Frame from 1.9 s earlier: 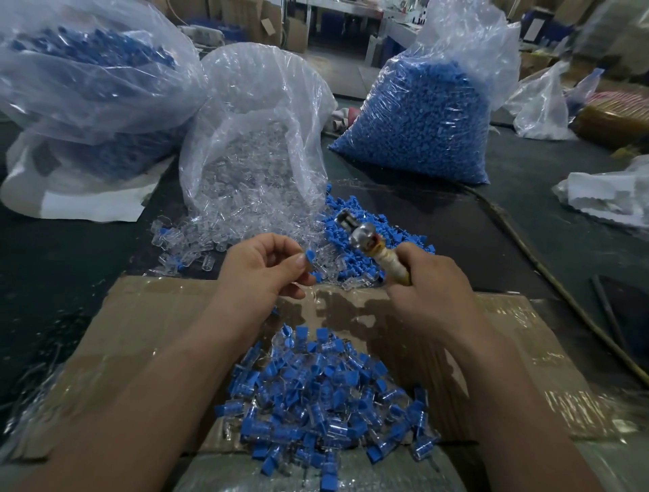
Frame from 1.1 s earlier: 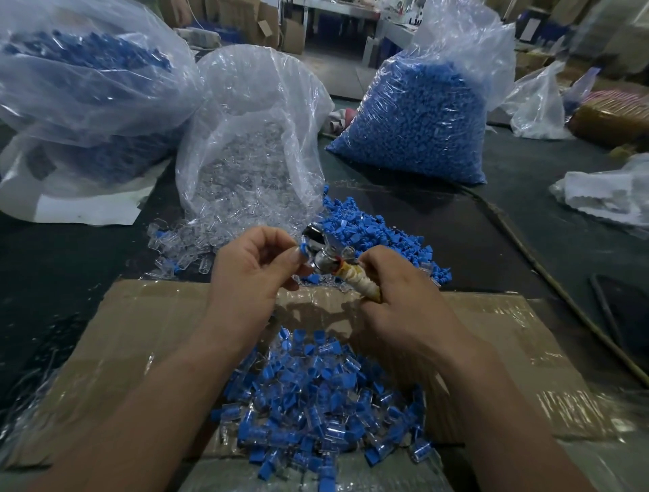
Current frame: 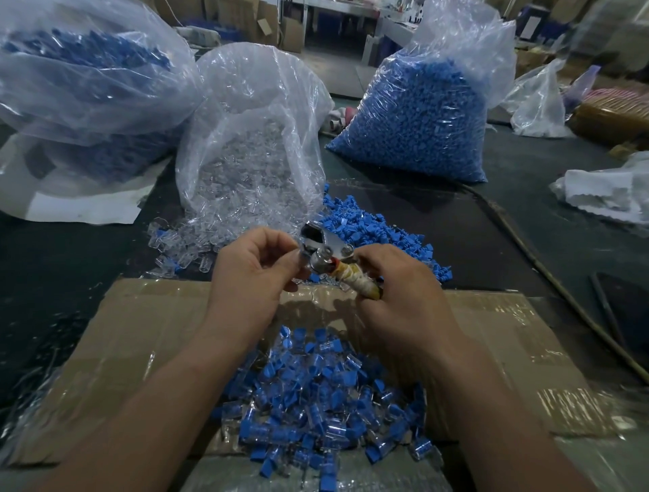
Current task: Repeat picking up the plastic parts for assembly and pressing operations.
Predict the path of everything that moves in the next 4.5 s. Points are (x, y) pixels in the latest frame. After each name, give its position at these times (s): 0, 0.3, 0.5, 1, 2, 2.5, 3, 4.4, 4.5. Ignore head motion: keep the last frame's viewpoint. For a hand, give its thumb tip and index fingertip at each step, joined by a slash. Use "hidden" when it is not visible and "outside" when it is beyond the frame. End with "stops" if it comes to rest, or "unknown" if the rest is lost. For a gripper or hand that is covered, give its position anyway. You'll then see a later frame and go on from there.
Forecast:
metal pliers with taped handle: (339, 268) (350, 272) (346, 288) (340, 304) (345, 314) stops
assembled blue and clear plastic part: (302, 250) (263, 310) stops
clear plastic housing: hidden hidden hidden hidden hidden hidden (288, 255) (279, 294) (283, 278)
left hand: (300, 253)/(303, 253) (300, 263)/(307, 259) (333, 331)/(337, 323) (274, 254)/(280, 248) (261, 266)/(271, 239) (270, 248)/(282, 246) (278, 237)/(285, 245) (281, 303)/(292, 290) (278, 288)/(288, 277)
right hand: (354, 292)/(344, 260) (358, 301)/(356, 269) (348, 325)/(351, 278) (340, 337)/(342, 283) (351, 344)/(343, 279) (366, 292)/(360, 266) (382, 264)/(383, 259) (389, 252)/(387, 257) (386, 252)/(384, 256)

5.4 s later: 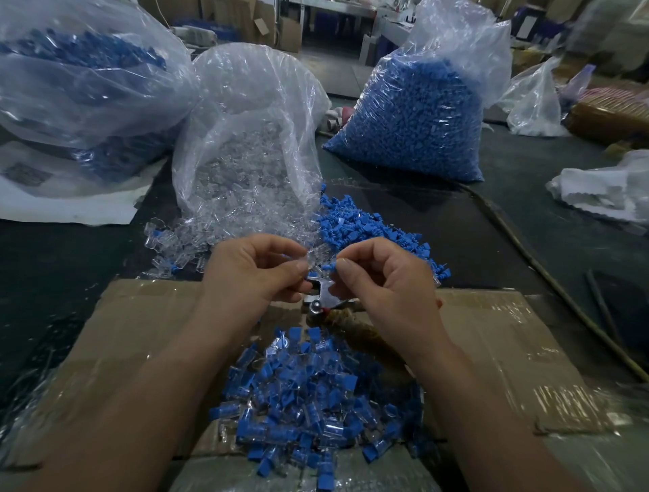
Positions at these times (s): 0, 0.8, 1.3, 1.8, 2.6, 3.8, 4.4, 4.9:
metal pliers with taped handle: (335, 314) (335, 314) (335, 314) (335, 314) (335, 314) (353, 273) (340, 264) (339, 270)
clear plastic housing: (311, 262) (320, 269) (320, 278) (319, 278) (306, 266) (297, 255) stops
blue plastic insert: (328, 267) (325, 270) (328, 278) (327, 278) (310, 261) (298, 250) stops
left hand: (308, 266)/(310, 255) (328, 279)/(321, 273) (319, 284)/(322, 274) (319, 286)/(321, 276) (307, 268)/(306, 263) (292, 257)/(292, 252) (291, 251)/(293, 245) (296, 253)/(298, 249)
right hand: (330, 264)/(333, 263) (315, 276)/(315, 250) (324, 283)/(324, 245) (325, 284)/(323, 248) (368, 286)/(365, 268) (373, 291)/(370, 276) (354, 293)/(353, 265) (350, 298)/(352, 292)

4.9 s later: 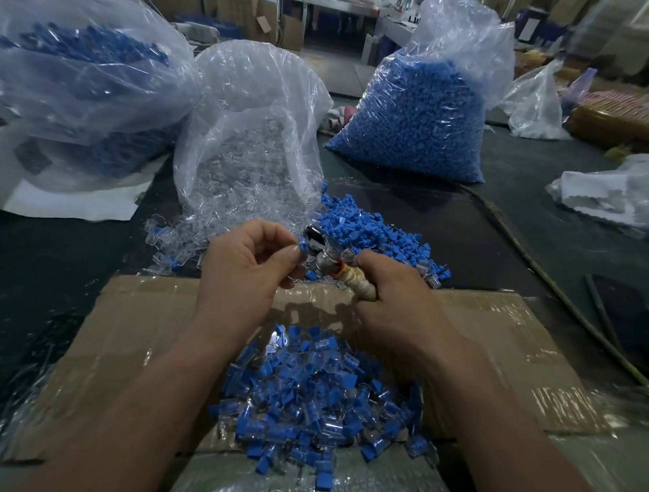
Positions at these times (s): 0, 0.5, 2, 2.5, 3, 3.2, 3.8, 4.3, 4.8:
metal pliers with taped handle: (341, 269) (341, 270) (338, 312) (344, 315) stops
clear plastic housing: hidden hidden hidden hidden hidden hidden (292, 274) (332, 279) (340, 266)
left hand: (297, 251)/(300, 247) (297, 252)/(300, 248) (290, 261)/(299, 255) (291, 266)/(293, 232) (293, 271)/(297, 249) (299, 276)/(308, 255) (287, 273)/(297, 250) (329, 287)/(345, 247) (323, 270)/(323, 261)
right hand: (351, 297)/(353, 291) (357, 296)/(358, 295) (340, 340)/(338, 280) (349, 302)/(346, 282) (351, 300)/(347, 281) (350, 301)/(348, 282) (348, 300)/(346, 279) (319, 281)/(322, 265) (338, 268)/(339, 258)

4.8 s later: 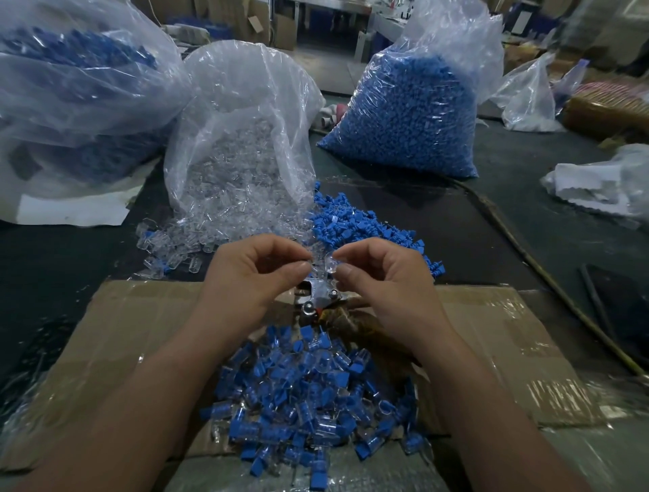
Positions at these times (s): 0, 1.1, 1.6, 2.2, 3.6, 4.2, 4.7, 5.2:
clear plastic housing: (331, 265) (316, 272) (314, 268) (312, 270) (317, 273) (316, 276) stops
left hand: (314, 269)/(313, 260) (320, 277)/(320, 265) (324, 266)/(324, 271) (307, 267)/(312, 264) (321, 282)/(316, 270) (316, 284)/(318, 277) (314, 284)/(323, 277) (320, 290)/(321, 278)
right hand: (329, 266)/(329, 257) (306, 291)/(314, 263) (316, 286)/(319, 276) (329, 277)/(331, 269) (313, 285)/(311, 259) (319, 284)/(318, 246) (324, 282)/(324, 246) (318, 285)/(316, 254)

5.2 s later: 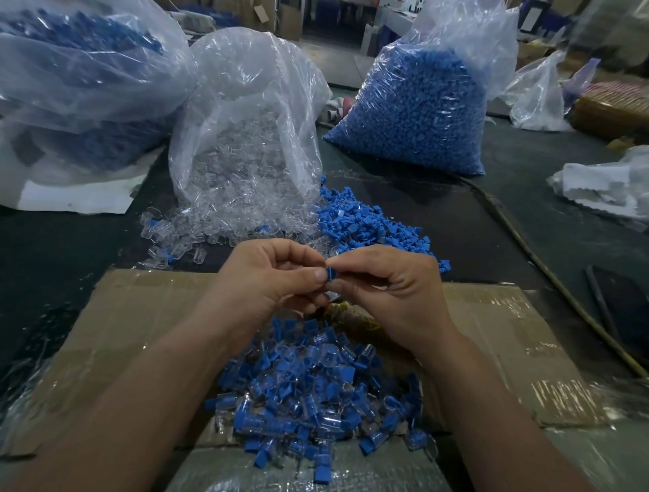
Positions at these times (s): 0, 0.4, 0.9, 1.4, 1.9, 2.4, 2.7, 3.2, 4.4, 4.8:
metal pliers with taped handle: (341, 312) (341, 312) (338, 297) (354, 257) (340, 262) (343, 265) (342, 268) (341, 269) (337, 307) (340, 308)
clear plastic housing: (326, 273) (306, 256) (305, 256) (294, 246) (299, 244) (303, 249) (303, 250) (298, 246) hidden hidden
blue plastic insert: (331, 273) (308, 250) (307, 251) (296, 239) (300, 238) (304, 245) (304, 246) (299, 240) hidden hidden
left hand: (328, 284)/(328, 272) (304, 261)/(302, 252) (303, 262)/(302, 252) (292, 248)/(290, 242) (294, 249)/(297, 244) (298, 249)/(301, 246) (296, 253)/(301, 250) (290, 248)/(294, 245) (248, 232)/(248, 211) (241, 251)/(242, 221)
right hand: (325, 279)/(324, 247) (357, 303)/(357, 282) (360, 316)/(346, 287) (368, 277)/(365, 266) (344, 284)/(345, 266) (347, 287)/(347, 278) (347, 290)/(350, 283) (353, 291)/(348, 277) (339, 332)/(335, 271) (341, 326)/(340, 273)

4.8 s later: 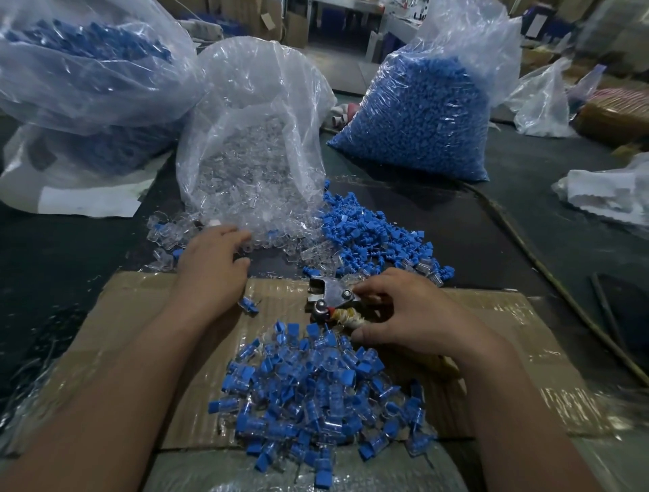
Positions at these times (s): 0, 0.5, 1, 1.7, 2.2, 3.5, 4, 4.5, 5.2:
clear plastic housing: hidden hidden hidden (287, 277) (289, 260) (321, 275) (324, 265) (323, 277) (328, 282)
blue plastic insert: hidden hidden hidden hidden (379, 253) (328, 270) (335, 267) (328, 277) (333, 282)
left hand: (245, 254)/(246, 225) (268, 257)/(279, 239) (286, 273)/(290, 253) (293, 280)/(294, 249) (291, 266)/(303, 250) (327, 286)/(337, 242) (332, 276)/(339, 254) (325, 283)/(323, 275) (328, 293)/(325, 282)
right hand: (343, 331)/(342, 277) (351, 307)/(348, 281) (391, 256)/(384, 258) (381, 264)/(370, 259) (379, 252)/(371, 242) (322, 277)/(323, 265) (329, 279)/(337, 262) (319, 295)/(317, 264) (324, 289)/(323, 250)

